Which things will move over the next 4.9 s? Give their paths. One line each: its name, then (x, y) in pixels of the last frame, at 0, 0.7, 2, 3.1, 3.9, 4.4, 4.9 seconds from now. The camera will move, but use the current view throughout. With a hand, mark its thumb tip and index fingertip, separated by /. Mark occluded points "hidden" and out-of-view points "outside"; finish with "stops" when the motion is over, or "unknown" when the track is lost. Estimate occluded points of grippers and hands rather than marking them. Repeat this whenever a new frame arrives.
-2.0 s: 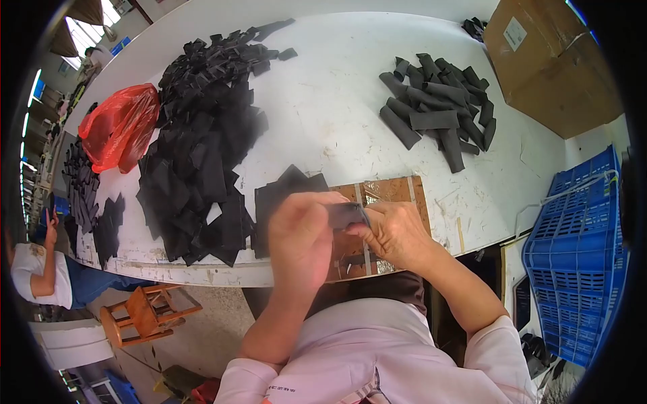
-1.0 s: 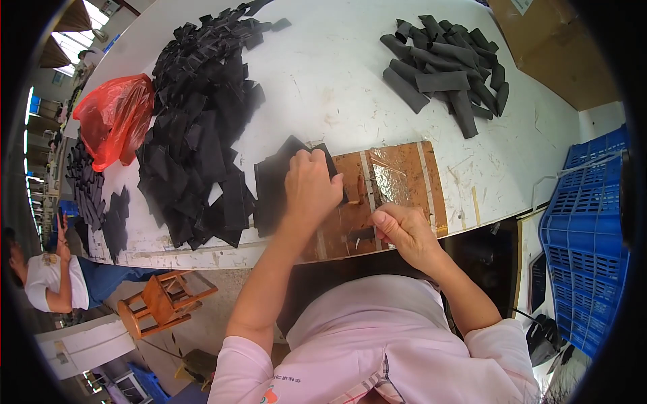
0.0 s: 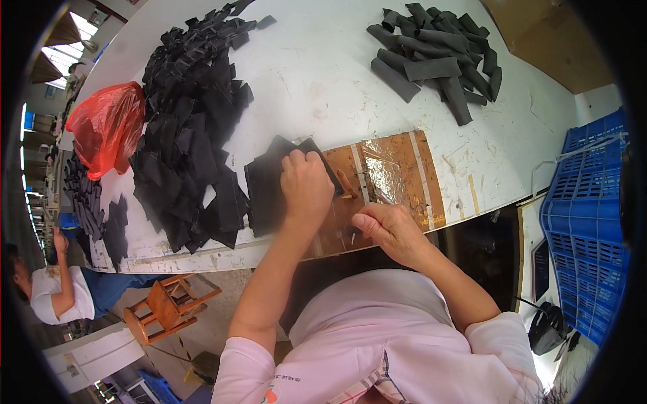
dark gray fabric sleeve: hidden (350, 214) (338, 236) (339, 237) (342, 178) (360, 170) (317, 168)
left hand: (317, 171)/(312, 167) (334, 221)/(330, 215) (332, 273)/(328, 233) (321, 239)/(314, 207) (316, 173)/(328, 145) (330, 178)/(332, 143) (296, 176)/(301, 146)
right hand: (357, 218)/(362, 225) (346, 224)/(352, 214) (344, 239)/(349, 244) (349, 213)/(354, 224) (354, 152)/(360, 178) (354, 141)/(362, 163) (332, 140)/(346, 168)

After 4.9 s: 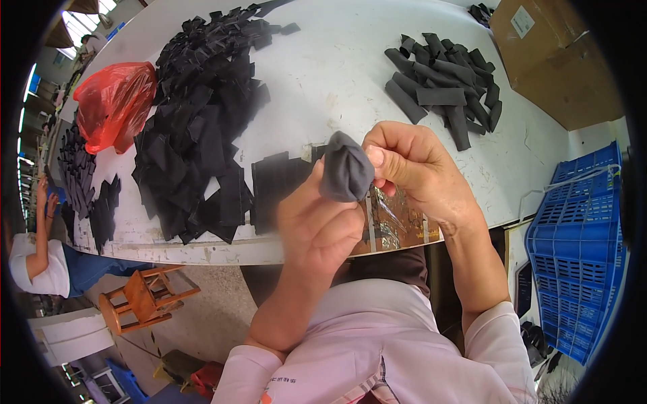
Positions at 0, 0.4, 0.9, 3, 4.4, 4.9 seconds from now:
dark gray fabric sleeve: (347, 169) (363, 184) (363, 187) (343, 183) (459, 71) (459, 71)
left hand: (324, 174)/(337, 146) (364, 179)/(355, 152) (372, 189)/(369, 175) (324, 151)/(334, 154) (339, 249)/(337, 243) (338, 248)/(344, 244)
right hand: (366, 146)/(370, 174) (377, 163)/(376, 185) (363, 201)/(384, 194) (361, 206)/(377, 209) (357, 246)/(364, 245) (359, 256)/(362, 251)

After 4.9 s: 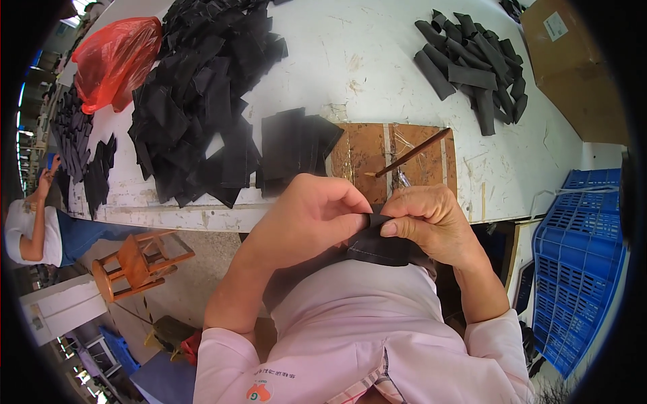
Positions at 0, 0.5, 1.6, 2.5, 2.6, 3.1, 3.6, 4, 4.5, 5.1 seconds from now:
dark gray fabric sleeve: (376, 240) (388, 180) (354, 276) (386, 151) (380, 159) (385, 164) (369, 158) (391, 165) (399, 162) (374, 162)
left hand: (360, 221)/(367, 217) (360, 215)/(356, 205) (350, 277)/(377, 235) (363, 134)/(393, 123) (363, 149)/(386, 131) (397, 150)/(382, 116) (389, 161)/(396, 137) (423, 165)/(429, 147) (427, 161)/(434, 142) (362, 138)/(373, 133)
right hand: (381, 232)/(385, 227) (369, 218)/(375, 200) (385, 240)/(372, 240) (417, 142)/(412, 162) (412, 145)/(406, 166) (403, 137)/(394, 158) (389, 175)/(407, 170) (393, 178)/(398, 171) (389, 176)/(398, 171) (391, 185)/(414, 179)

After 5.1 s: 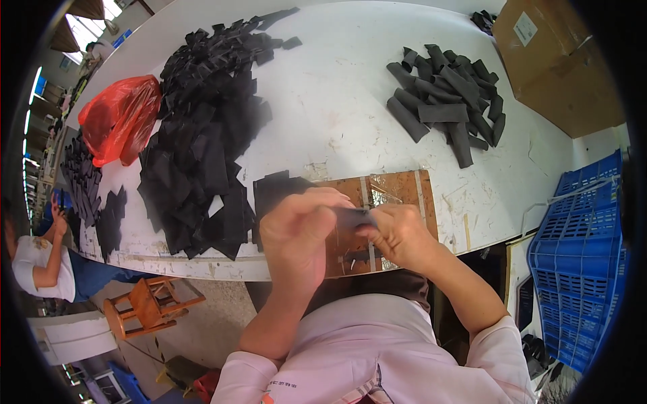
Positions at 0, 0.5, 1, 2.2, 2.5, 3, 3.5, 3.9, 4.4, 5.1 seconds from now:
dark gray fabric sleeve: (350, 217) (430, 85) stops
dark gray fabric sleeve: hidden hidden (293, 192) (327, 246) (333, 246) (318, 248) (324, 242) (345, 274) (365, 261) (346, 201)
left hand: (316, 213)/(328, 205) (319, 193)/(298, 179) (285, 193)/(286, 194) (329, 261)/(320, 255) (319, 257)/(318, 252) (332, 263)/(329, 262) (320, 267)/(315, 252) (334, 291)/(338, 263) (353, 250)/(347, 237) (320, 198)/(333, 180)
right hand: (363, 238)/(383, 230) (397, 209)/(391, 219) (341, 257)/(345, 255) (333, 256)/(339, 248) (343, 262)/(350, 263) (336, 262)/(338, 257) (332, 267)/(337, 272) (351, 267)/(352, 274) (367, 243)/(376, 242) (357, 189)/(362, 212)

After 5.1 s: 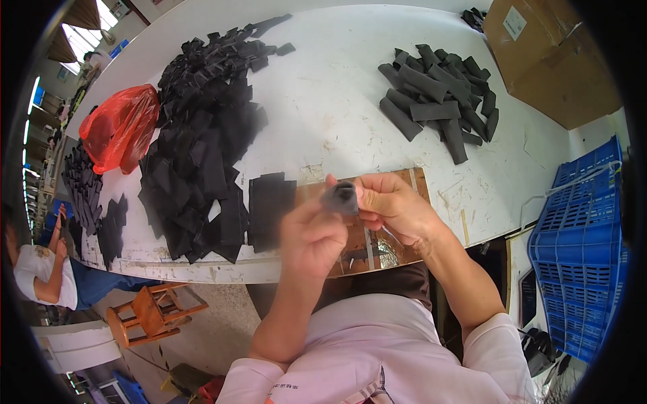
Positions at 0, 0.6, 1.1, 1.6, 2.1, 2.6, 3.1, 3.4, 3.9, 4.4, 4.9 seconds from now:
dark gray fabric sleeve: (342, 199) (320, 210) (368, 214) (373, 221) (357, 215) (374, 136) (384, 69) stops
dark gray fabric sleeve: hidden hidden hidden hidden hidden hidden (262, 201) (288, 228) (316, 277) (311, 231) (312, 254)
left hand: (316, 197)/(329, 178) (328, 226)/(324, 218) (382, 219)/(376, 216) (369, 217)/(371, 201) (319, 208)/(328, 202) (282, 193)/(265, 188) (252, 191)/(244, 194) (284, 226)/(269, 220) (293, 257)/(303, 253) (298, 261)/(295, 254) (305, 267)/(299, 248)
right hand: (352, 185)/(357, 208) (353, 231)/(377, 214) (362, 227)/(361, 218) (362, 226)/(362, 222) (356, 235)/(375, 227) (409, 203)/(400, 206) (315, 253)/(323, 261) (287, 231)/(297, 216) (318, 267)/(322, 260) (307, 267)/(313, 250) (327, 256)/(328, 248)

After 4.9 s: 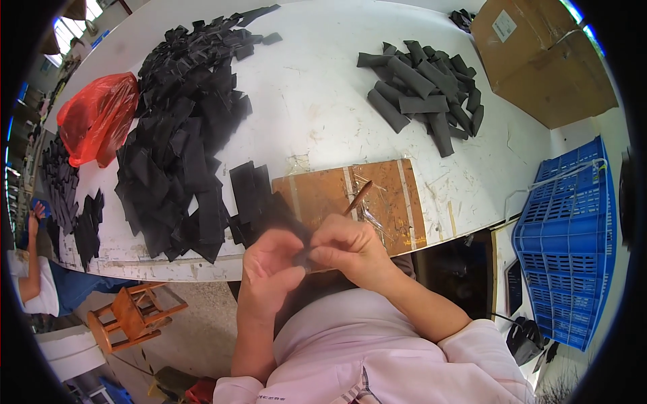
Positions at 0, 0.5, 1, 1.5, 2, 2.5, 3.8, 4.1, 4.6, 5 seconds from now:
dark gray fabric sleeve: (301, 247) (328, 242) (352, 240) (378, 277) (360, 225) (367, 202) (357, 191) (381, 202) (353, 204) (342, 205)
left hand: (295, 262)/(288, 242) (323, 277)/(319, 248) (344, 259)/(342, 249) (357, 268)/(385, 192) (329, 203)/(351, 167) (355, 208)/(346, 176) (372, 210)/(367, 189) (384, 203)/(374, 195) (331, 201)/(338, 184) (307, 198)/(317, 192)
right hand: (317, 250)/(317, 241) (334, 256)/(340, 262) (357, 255)/(361, 252) (392, 206)/(393, 221) (382, 183)/(377, 204) (359, 175)/(360, 196) (354, 215)/(368, 204) (361, 213)/(355, 207) (360, 219)/(375, 209) (347, 223)/(371, 220)

